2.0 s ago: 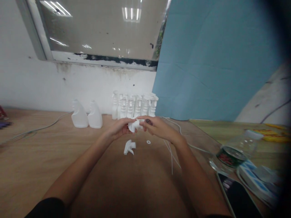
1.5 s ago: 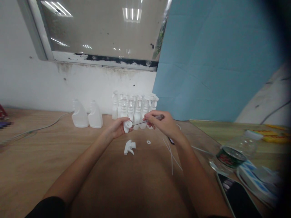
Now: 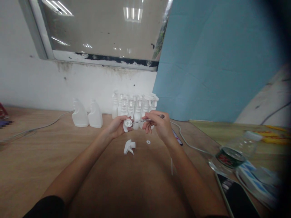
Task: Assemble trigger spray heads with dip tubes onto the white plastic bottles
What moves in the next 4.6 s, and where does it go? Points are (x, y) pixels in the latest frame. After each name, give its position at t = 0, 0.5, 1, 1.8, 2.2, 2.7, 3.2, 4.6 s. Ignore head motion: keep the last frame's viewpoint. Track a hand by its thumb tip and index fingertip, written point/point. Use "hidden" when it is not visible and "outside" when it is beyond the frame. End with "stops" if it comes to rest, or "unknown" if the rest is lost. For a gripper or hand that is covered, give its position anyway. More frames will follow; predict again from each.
small screwdriver: (151, 119) (150, 123) (144, 129) (147, 127) (147, 127) (150, 127) (156, 131) (158, 131)
white trigger spray head: (127, 125) (129, 123) (127, 129) (128, 129) (127, 129) (130, 123) (121, 134) (122, 151)
white plastic bottle: (124, 112) (124, 112) (124, 112) (124, 112) (124, 112) (124, 112) (124, 112) (125, 120)
small white ring gasket: hidden hidden hidden hidden hidden (136, 126) (151, 134) (149, 142)
left hand: (130, 120)/(131, 118) (133, 121)/(134, 120) (133, 125)/(134, 125) (136, 125)/(137, 125) (134, 124)/(135, 124) (133, 119)/(130, 117) (125, 129)/(124, 125) (124, 123)/(122, 119)
right hand: (145, 112)/(143, 119) (135, 122)/(133, 118) (135, 131)/(132, 133) (138, 129)/(133, 127) (138, 128)/(133, 127) (139, 128)/(136, 125) (150, 137)/(151, 137) (151, 139)/(155, 140)

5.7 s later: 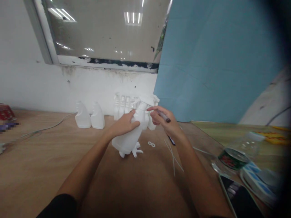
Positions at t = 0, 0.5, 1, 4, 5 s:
small screwdriver: (160, 113) (166, 116) (163, 120) (175, 126) (173, 122)
white trigger spray head: (145, 101) (155, 107) (152, 108) (163, 128) (163, 124)
white plastic bottle: (129, 134) (134, 131) (135, 132) (81, 120) (76, 121)
thin translucent dip tube: hidden hidden hidden (180, 157) (170, 154)
left hand: (138, 120)/(137, 112) (150, 130)/(144, 117) (148, 131)/(146, 122) (84, 112)/(71, 108) (101, 99)/(99, 98)
right hand: (149, 113)/(149, 112) (150, 111)/(157, 114) (148, 118)/(154, 105) (163, 127)/(166, 130) (165, 122)/(165, 126)

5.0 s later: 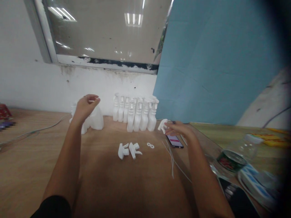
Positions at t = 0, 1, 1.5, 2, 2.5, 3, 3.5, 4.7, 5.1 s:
small screwdriver: (172, 123) (158, 121) (159, 120) (153, 124) (153, 126) (153, 128) (156, 128) stops
white trigger spray head: (162, 125) (136, 124) (134, 124) (134, 125) (133, 125) (133, 126) (133, 126) (134, 128) (134, 129)
left hand: (100, 100)/(99, 98) (139, 115)/(141, 122) (139, 116)/(139, 122) (138, 117)/(136, 122) (137, 116)/(135, 119) (137, 117)/(135, 121) (137, 118)/(135, 123) (139, 121)/(139, 126) (140, 122)/(140, 127)
right hand: (164, 123)/(165, 127) (148, 114)/(144, 121) (147, 114)/(145, 121) (144, 122)/(143, 124) (143, 123)/(144, 130) (142, 125)/(143, 133) stops

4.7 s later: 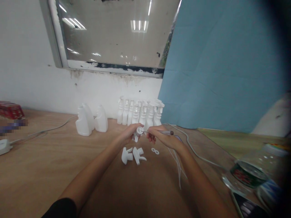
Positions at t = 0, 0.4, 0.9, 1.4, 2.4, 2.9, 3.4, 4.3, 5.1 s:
small screwdriver: (161, 132) (162, 132) (161, 133) (161, 133) (158, 137) (163, 139) (163, 139) (169, 126) (175, 122)
white trigger spray head: (139, 132) (139, 133) (138, 133) (138, 133) (124, 147) (119, 152) (117, 155) stops
white trigger spray head: (137, 107) (137, 107) (137, 107) (137, 107) (137, 107) (137, 107) (137, 107) (125, 98) (163, 110)
white plastic bottle: (135, 119) (135, 119) (135, 119) (135, 119) (135, 119) (135, 119) (135, 119) (136, 126) (147, 139)
right hand: (149, 130)/(149, 139) (149, 130)/(149, 140) (148, 131)/(148, 140) (147, 131)/(148, 140) (150, 141)/(153, 146) (157, 145)/(158, 148) (158, 146)/(156, 145) (159, 121)/(157, 126) (156, 116)/(161, 118)

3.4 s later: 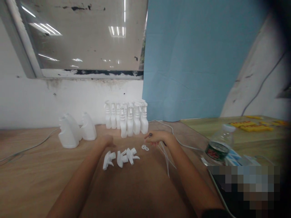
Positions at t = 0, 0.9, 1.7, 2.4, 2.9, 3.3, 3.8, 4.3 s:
small screwdriver: (149, 136) (151, 122) (154, 118) (152, 119) (154, 119) (147, 120) (178, 108) (175, 107)
white trigger spray head: (123, 110) (109, 102) (143, 109) (140, 110) (143, 110) (146, 115) (180, 94) (165, 102)
white plastic bottle: (123, 128) (119, 127) (131, 137) (124, 135) (123, 139) (124, 155) (101, 146) (85, 134)
thin translucent dip tube: hidden hidden hidden hidden hidden hidden (140, 114) (159, 136)
left hand: (119, 148)/(114, 142) (123, 118)/(118, 114) (141, 136)/(135, 124) (132, 134)/(134, 121) (130, 134)/(136, 124) (125, 139)/(133, 137) (113, 130)/(119, 125) (93, 123)/(84, 120)
right hand: (146, 142)/(144, 142) (141, 120)/(141, 125) (138, 116)/(142, 116) (138, 118)/(137, 114) (140, 119)/(137, 114) (145, 126)/(138, 121) (178, 101)/(172, 97) (165, 104)/(165, 107)

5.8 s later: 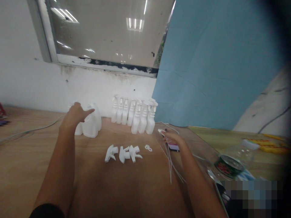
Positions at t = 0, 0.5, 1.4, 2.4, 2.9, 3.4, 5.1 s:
small screwdriver: (165, 131) (161, 123) (154, 125) (145, 130) (140, 133) (147, 128) (153, 137)
white trigger spray head: (161, 132) (154, 120) (130, 125) (128, 122) (127, 121) (128, 126) (120, 142)
left hand: (95, 111)/(82, 106) (131, 110)/(129, 112) (135, 119)/(133, 123) (133, 119)/(131, 118) (131, 118)/(130, 117) (136, 121)/(131, 122) (125, 139)/(124, 136)
right hand: (159, 131)/(162, 134) (152, 124)/(153, 122) (143, 122)/(146, 124) (137, 128)/(137, 129) (135, 131)/(135, 134) (138, 125)/(140, 130) (150, 142)/(150, 146)

